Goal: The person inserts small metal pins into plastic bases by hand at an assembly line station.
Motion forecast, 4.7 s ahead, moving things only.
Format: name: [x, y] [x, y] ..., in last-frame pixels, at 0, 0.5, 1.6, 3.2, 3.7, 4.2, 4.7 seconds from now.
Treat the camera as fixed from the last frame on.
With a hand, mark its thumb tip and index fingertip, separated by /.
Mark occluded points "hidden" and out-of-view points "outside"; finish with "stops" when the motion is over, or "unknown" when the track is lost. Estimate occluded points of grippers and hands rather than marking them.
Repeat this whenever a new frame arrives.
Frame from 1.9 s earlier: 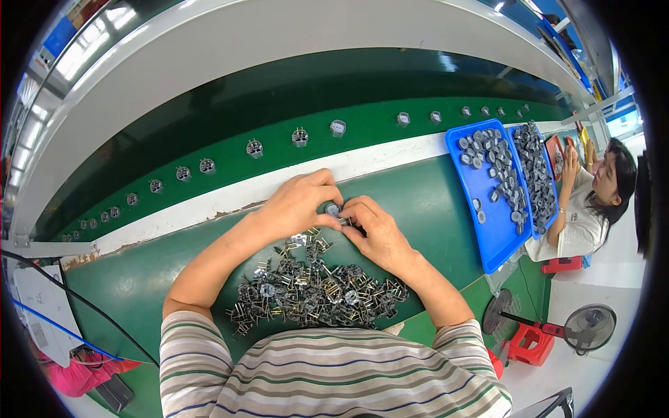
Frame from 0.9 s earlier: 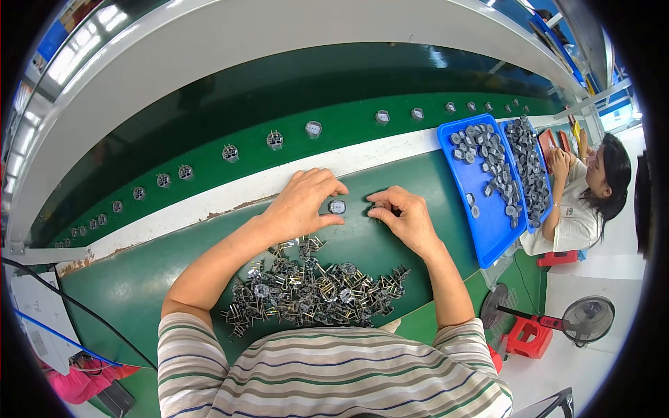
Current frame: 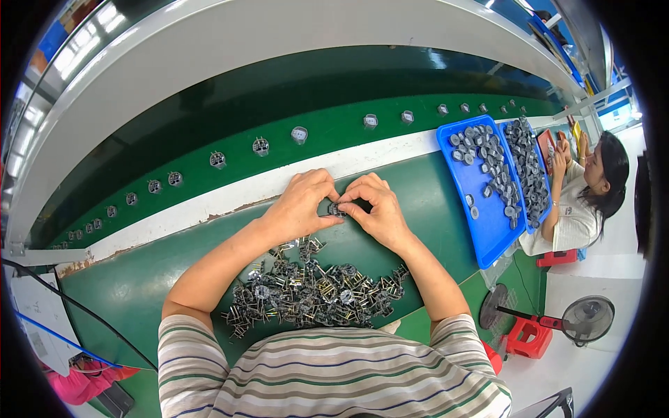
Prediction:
grey round plastic base: [333, 210] [331, 210] [220, 165] stops
metal pin insert: [338, 208] [333, 208] [220, 163] stops
grey round plastic base: [299, 135] [299, 135] [280, 144] [336, 211] [335, 209] [289, 140] [242, 157]
metal pin insert: hidden hidden hidden [345, 210] [337, 207] [290, 137] [242, 155]
grey round plastic base: [370, 121] [370, 121] [370, 121] [370, 121] [370, 121] [370, 121] [355, 200]
metal pin insert: hidden hidden hidden [349, 191] [349, 191] [349, 191] [378, 205]
left hand: [337, 222]/[333, 200] [339, 222]/[332, 202] [281, 155]/[278, 135] [337, 225]/[334, 203] [335, 220]/[331, 198] [295, 146]/[287, 130] [340, 210]/[343, 194]
right hand: [344, 208]/[345, 202] [343, 207]/[347, 201] [347, 278]/[346, 265] [344, 211]/[345, 204] [347, 209]/[344, 197] [353, 205]/[351, 180] [382, 190]/[383, 190]

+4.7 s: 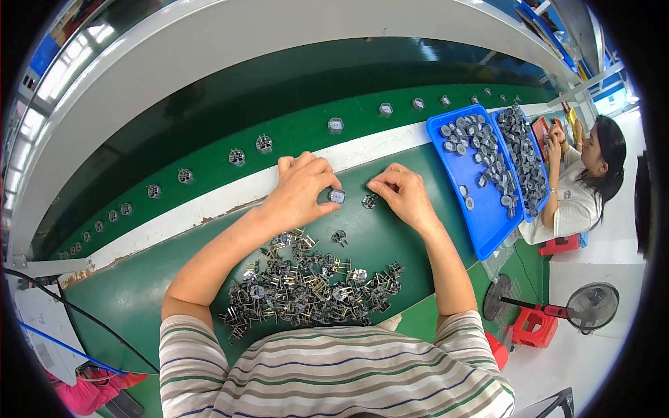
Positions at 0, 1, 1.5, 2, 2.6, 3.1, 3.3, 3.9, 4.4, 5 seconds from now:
grey round plastic base: [337, 195] [332, 199] [280, 138] [262, 147] [235, 160] stops
metal pin insert: [369, 201] [336, 198] [280, 135] [264, 144] [236, 159] stops
grey round plastic base: [336, 124] [336, 124] [336, 124] [313, 134] [330, 202] [330, 202] [325, 191] [270, 143] stops
metal pin insert: [340, 237] [340, 237] [338, 235] [354, 208] [336, 201] [331, 200] [326, 189] [270, 142] stops
grey round plastic base: [386, 109] [386, 109] [386, 109] [386, 109] [386, 109] [386, 109] [386, 109] [386, 109] [338, 199] [335, 202]
metal pin insert: hidden hidden hidden hidden hidden hidden hidden [361, 209] [351, 206] [336, 200]
left hand: [332, 208]/[334, 191] [338, 213]/[333, 194] [285, 151]/[279, 136] [313, 146]/[312, 133] [336, 217]/[333, 196] [335, 216]/[333, 197] [328, 201]/[327, 184] [333, 135]/[328, 115] [334, 210]/[335, 196] [336, 213]/[335, 196]
right hand: [373, 186]/[375, 186] [342, 198]/[348, 192] [344, 243]/[341, 233] [361, 201]/[362, 199] [342, 198]/[347, 192] [342, 201]/[340, 194] [349, 210]/[349, 199] [366, 225]/[369, 220] [354, 206]/[357, 202] [345, 202]/[346, 193]

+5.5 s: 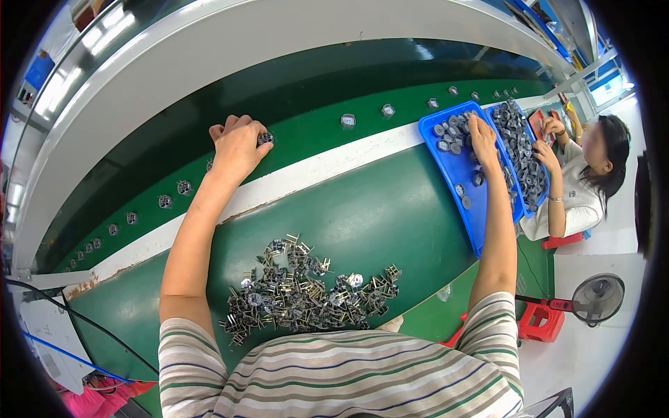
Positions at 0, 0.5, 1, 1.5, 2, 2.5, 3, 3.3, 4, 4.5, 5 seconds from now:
metal pin insert: [266, 137] [260, 149] stops
blue plastic tray: [471, 176] [465, 177] [467, 173] [458, 174] [456, 112] [458, 122] [449, 197] [482, 219] [50, 88] [35, 117] [35, 117]
heap of grey plastic bases: [461, 141] [446, 158] [455, 170] [438, 166] [424, 145] [427, 171] [420, 169] [417, 168] [411, 166] [422, 178] [422, 178]
grey round plastic base: [348, 120] [348, 120] [348, 120] [348, 120] [348, 120] [348, 120] [348, 120] [348, 120] [348, 120] [348, 120] [256, 146]
left hand: [256, 150]/[251, 135] [421, 171]/[424, 135] [455, 150]/[444, 128] [387, 122]/[394, 116] [366, 134]/[368, 116] [367, 139]/[364, 123] [395, 130]/[381, 136] [404, 150]/[381, 139] unknown
right hand: [455, 118]/[457, 112] [456, 135]/[453, 124] [473, 158]/[477, 149] [492, 213]/[490, 218] [503, 134]/[502, 132] [510, 172]/[506, 168] [492, 190]/[484, 179] [481, 191]/[471, 181] [480, 161]/[476, 153] [347, 238]/[341, 230] [326, 223]/[324, 215]

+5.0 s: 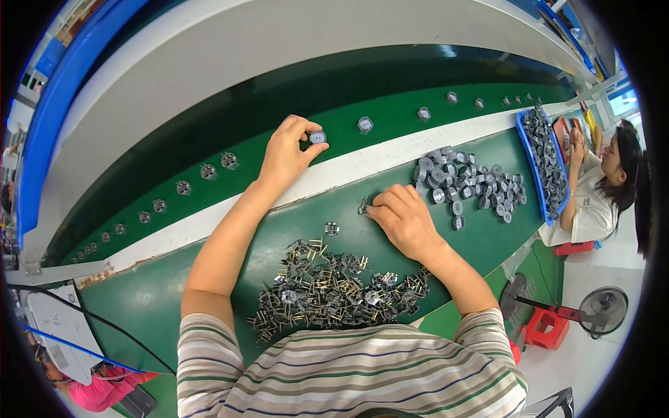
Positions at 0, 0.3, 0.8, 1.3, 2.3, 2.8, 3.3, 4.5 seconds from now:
grey round plastic base: [317, 137] [348, 191] [344, 194] [311, 152] [280, 143] stops
metal pin insert: [364, 209] [361, 212] [341, 191] [310, 149] [280, 141] stops
grey round plastic base: [365, 124] [365, 124] [365, 124] [365, 124] [349, 189] [349, 190] [317, 138] [301, 146]
metal pin insert: [331, 228] [331, 228] [331, 228] [333, 227] [354, 188] [350, 188] [318, 136] [302, 144]
left hand: [326, 150]/[319, 133] [349, 203]/[349, 183] [350, 207]/[346, 186] [318, 164]/[311, 149] [352, 203]/[351, 182] [348, 202]/[350, 181] [322, 148]/[317, 134] [361, 215]/[367, 209]
right hand: [375, 219]/[374, 211] [375, 213]/[376, 202] [358, 192]/[361, 187] [343, 222]/[346, 212] [360, 186]/[364, 180] [358, 186]/[364, 183] [413, 192]/[422, 181] [390, 195]/[390, 188]

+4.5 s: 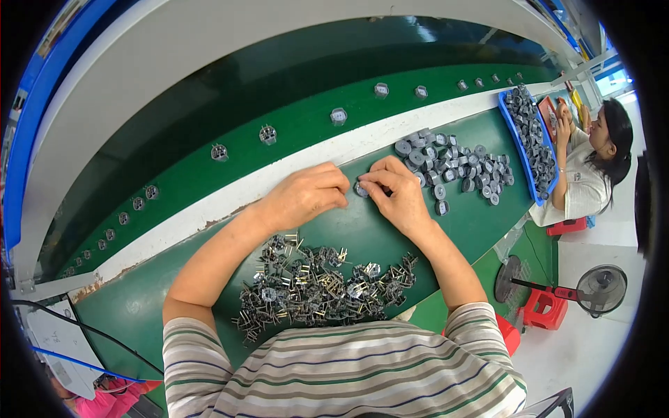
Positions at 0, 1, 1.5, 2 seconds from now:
grey round plastic base: [344, 194] [337, 181] stops
left hand: [338, 206]/[344, 199] [343, 198]/[341, 173] [340, 233]/[343, 218] [335, 252]/[337, 238]
right hand: [367, 184]/[367, 176] [368, 230]/[370, 223] [362, 234]/[370, 226] [371, 227]/[372, 219]

